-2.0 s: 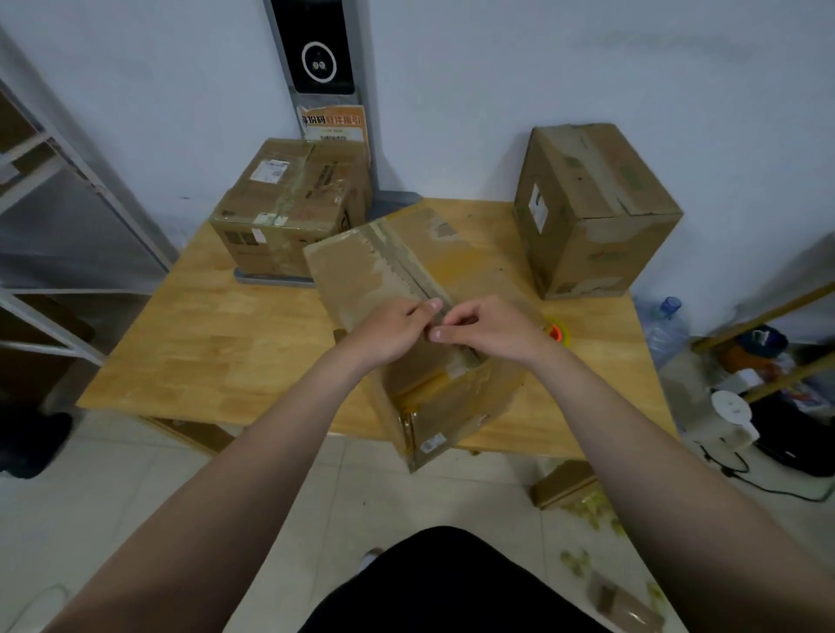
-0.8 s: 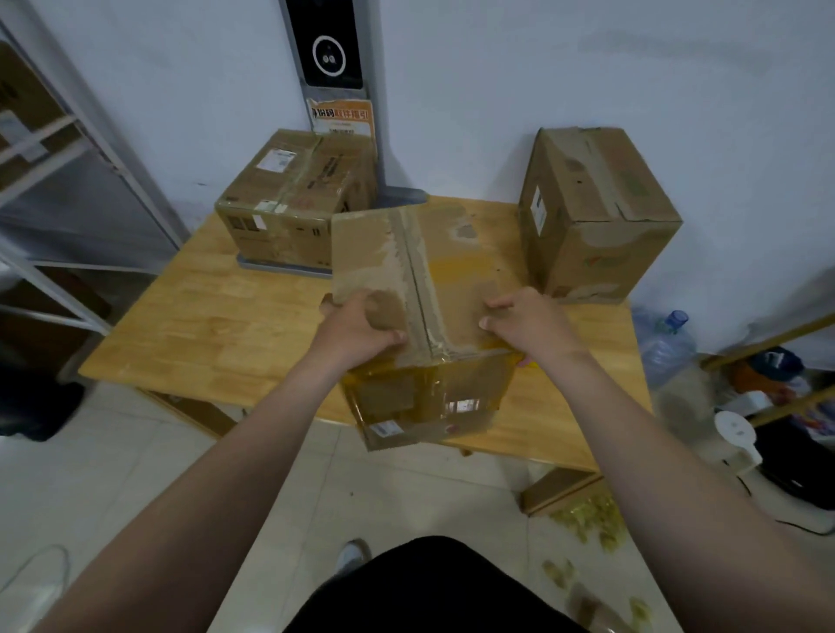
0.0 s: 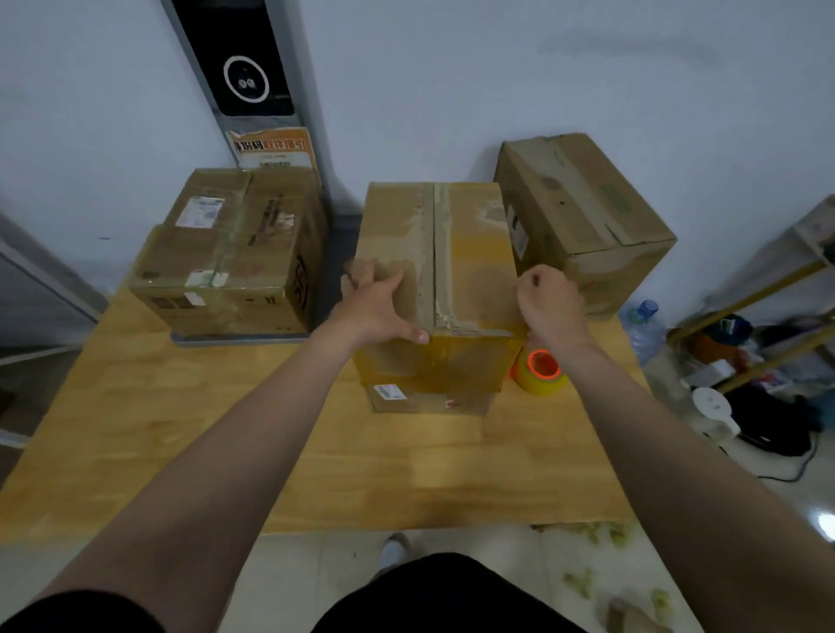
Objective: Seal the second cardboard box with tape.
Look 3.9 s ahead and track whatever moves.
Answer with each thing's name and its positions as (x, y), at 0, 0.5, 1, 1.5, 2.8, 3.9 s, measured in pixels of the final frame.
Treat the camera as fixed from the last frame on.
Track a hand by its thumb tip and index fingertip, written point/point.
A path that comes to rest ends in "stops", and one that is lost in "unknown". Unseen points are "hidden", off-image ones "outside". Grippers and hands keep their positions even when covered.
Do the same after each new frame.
cardboard box with yellow tape: (437, 294) (438, 244) stops
blue and orange tape dispenser: (538, 369) (538, 369) (527, 373) (523, 379) (485, 234) (492, 261)
left hand: (429, 339)/(397, 269) (466, 267)/(475, 272) (490, 366)/(489, 372) (496, 365)/(504, 368) (400, 208)/(404, 240) (326, 254)/(338, 277)
right hand: (531, 275)/(517, 288) (563, 312)/(567, 342) (564, 352)/(553, 346) (552, 356)/(544, 343) (537, 234)/(514, 190) (513, 261)/(503, 222)

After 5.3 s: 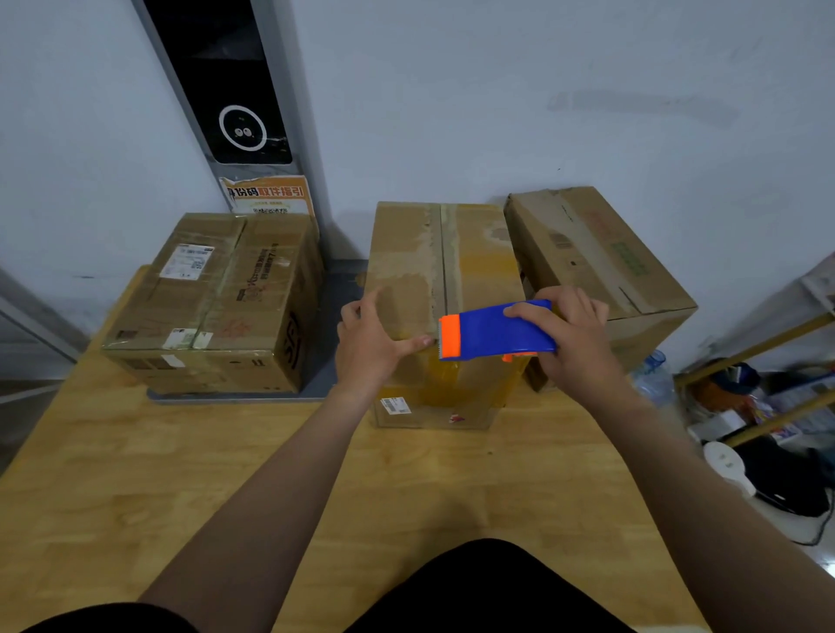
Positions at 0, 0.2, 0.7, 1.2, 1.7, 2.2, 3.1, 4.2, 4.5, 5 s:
blue and orange tape dispenser: (502, 334) (499, 335) (499, 333) (497, 335) (522, 332) (546, 323) (540, 324) (572, 325) (566, 325) (574, 325)
left hand: (433, 339)/(380, 291) (425, 340)/(378, 290) (371, 342)/(354, 310) (442, 339)/(420, 277) (433, 334)/(406, 269) (440, 328)/(404, 271) (491, 322)/(466, 269) (491, 325)/(469, 277) (515, 325)/(513, 275) (543, 324)/(520, 278)
right hand: (528, 338)/(511, 306) (526, 341)/(509, 310) (524, 342)/(508, 309) (527, 337)/(507, 309) (564, 343)/(551, 304) (593, 321)/(582, 291) (589, 323)/(576, 294) (638, 329)/(627, 296) (630, 332)/(621, 293) (642, 334)/(639, 290)

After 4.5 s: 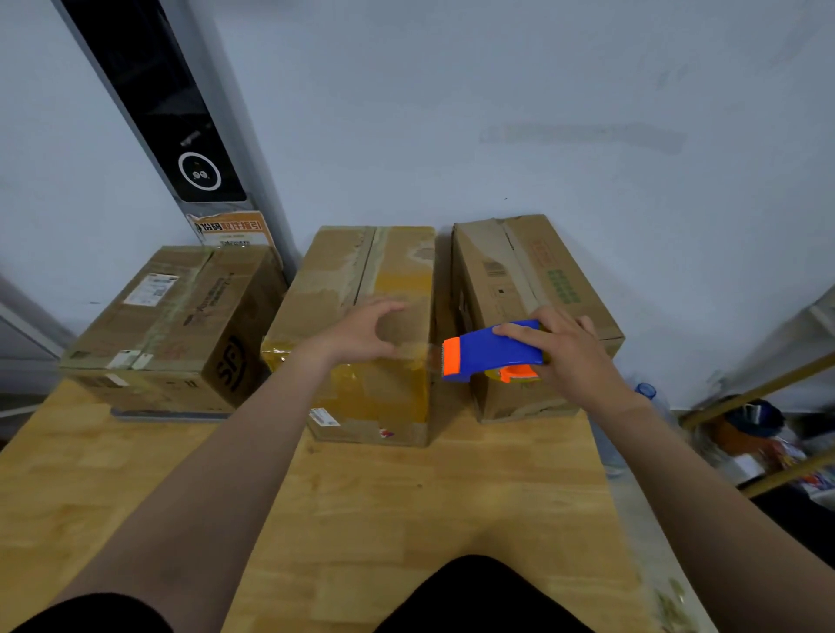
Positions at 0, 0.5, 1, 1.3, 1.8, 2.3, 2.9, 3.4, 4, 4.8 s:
blue and orange tape dispenser: (500, 354) (511, 353) (532, 358) (520, 375) (500, 388) (516, 457) (496, 493) (463, 489) stops
left hand: (403, 352)/(408, 303) (434, 352)/(421, 306) (435, 351)/(421, 309) (435, 349)/(422, 309) (433, 350)/(423, 312) (435, 349)/(425, 313) (436, 347)/(426, 311) (341, 346)/(356, 328) (313, 363)/(329, 331) (307, 347)/(285, 317)
right hand: (521, 362)/(499, 322) (534, 365)/(518, 319) (557, 366)/(544, 323) (534, 367)/(507, 331) (517, 368)/(494, 341) (520, 454)/(510, 424) (499, 492)/(502, 455) (451, 374)/(451, 353) (318, 358)/(333, 340) (357, 352)/(399, 333)

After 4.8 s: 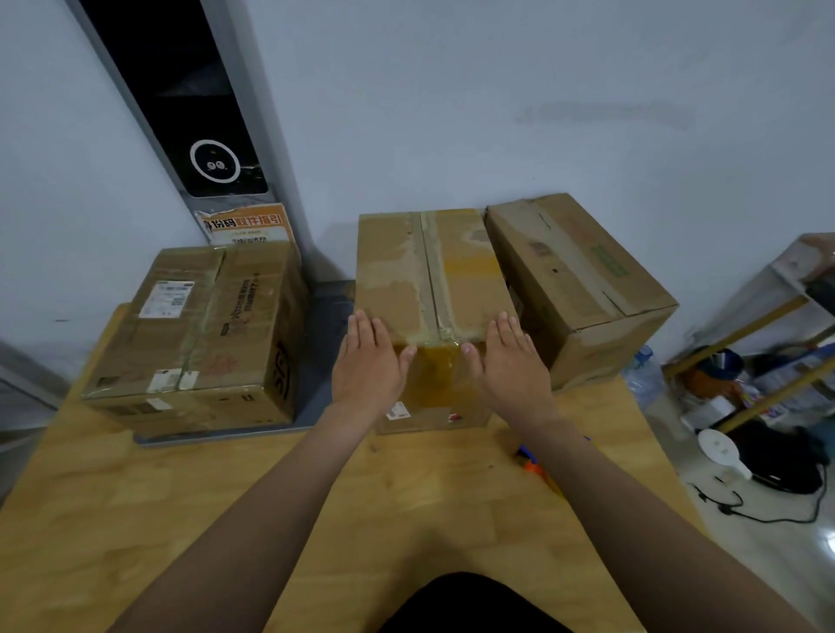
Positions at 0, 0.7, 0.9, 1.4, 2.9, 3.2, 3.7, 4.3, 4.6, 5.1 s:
left hand: (411, 344)/(371, 315) (408, 325)/(359, 301) (399, 322)/(353, 301) (387, 323)/(352, 311) (417, 357)/(418, 306) (371, 357)/(375, 307) (435, 339)/(441, 327) (412, 312)/(413, 295) (379, 309)/(370, 286) (372, 307)/(389, 285)
right hand: (467, 343)/(494, 320) (460, 323)/(497, 297) (479, 317)/(507, 293) (487, 317)/(498, 305) (451, 361)/(447, 299) (451, 357)/(448, 297) (455, 344)/(445, 325) (481, 311)/(483, 299) (494, 310)/(503, 290) (494, 306)/(499, 282)

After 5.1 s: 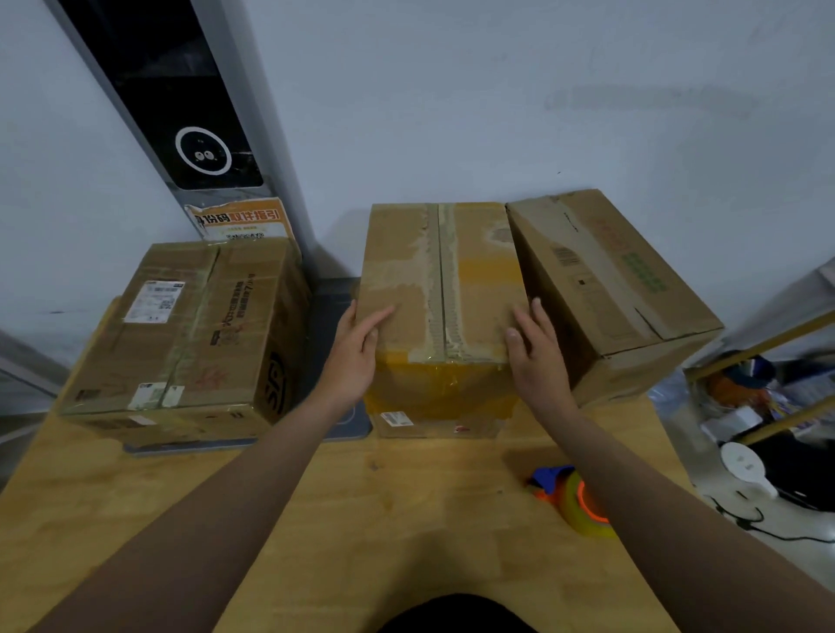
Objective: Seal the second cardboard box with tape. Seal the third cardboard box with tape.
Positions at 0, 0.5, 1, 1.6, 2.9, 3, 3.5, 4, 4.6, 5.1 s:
cardboard box with yellow tape: (441, 315) (441, 315) (443, 317) (417, 313) (305, 321) (303, 321) (284, 316) stops
cardboard box with green and red print: (607, 296) (607, 296) (607, 296) (607, 296) (607, 296) (607, 296) (607, 296) (595, 296) (508, 311) (469, 383)
left hand: (372, 327)/(392, 303) (437, 337)/(441, 321) (425, 349)/(366, 305) (375, 372)/(328, 347) (239, 335)/(221, 312) (236, 336)/(226, 315) (393, 324)/(393, 296) (583, 320)/(566, 275) (516, 348)/(484, 316) (462, 453)/(432, 400)
right hand: (512, 331)/(519, 301) (446, 340)/(437, 319) (462, 357)/(512, 311) (445, 379)/(491, 314) (295, 351)/(342, 292) (305, 356)/(339, 297) (486, 339)/(501, 295) (665, 307)/(680, 278) (563, 352)/(567, 309) (519, 457)/(532, 396)

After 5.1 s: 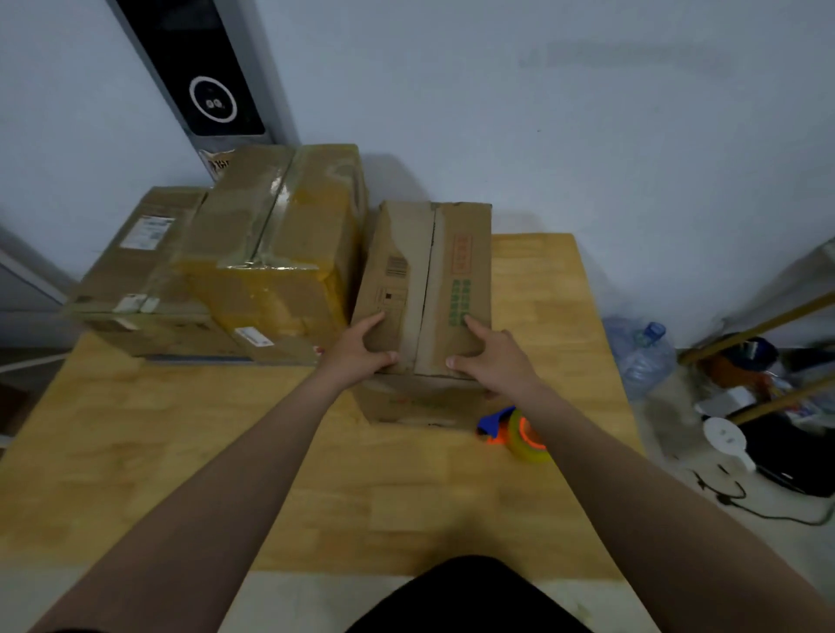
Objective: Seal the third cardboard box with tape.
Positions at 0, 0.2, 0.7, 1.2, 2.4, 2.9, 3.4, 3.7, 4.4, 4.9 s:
cardboard box with green and red print: (425, 311) (417, 332) (430, 392) (463, 448) (403, 418) (365, 417) (355, 407) stops
blue and orange tape dispenser: (519, 431) (519, 431) (519, 431) (519, 431) (519, 431) (519, 431) (519, 431) (562, 408) (554, 383) (527, 292)
left hand: (399, 353)/(383, 313) (386, 385)/(369, 337) (403, 458)/(383, 414) (507, 533)/(492, 516) (332, 446)/(297, 399) (344, 490)/(324, 408) (479, 383)/(467, 356) (531, 344)/(529, 330) (537, 305)/(536, 298) (451, 266)/(459, 289)
right hand: (446, 359)/(470, 316) (434, 388)/(462, 339) (477, 456)/(496, 403) (557, 483)/(569, 438) (424, 463)/(477, 389) (408, 430)/(443, 372) (559, 404)/(556, 374) (583, 396)/(574, 369) (593, 379)/(591, 355) (563, 306)/(554, 259)

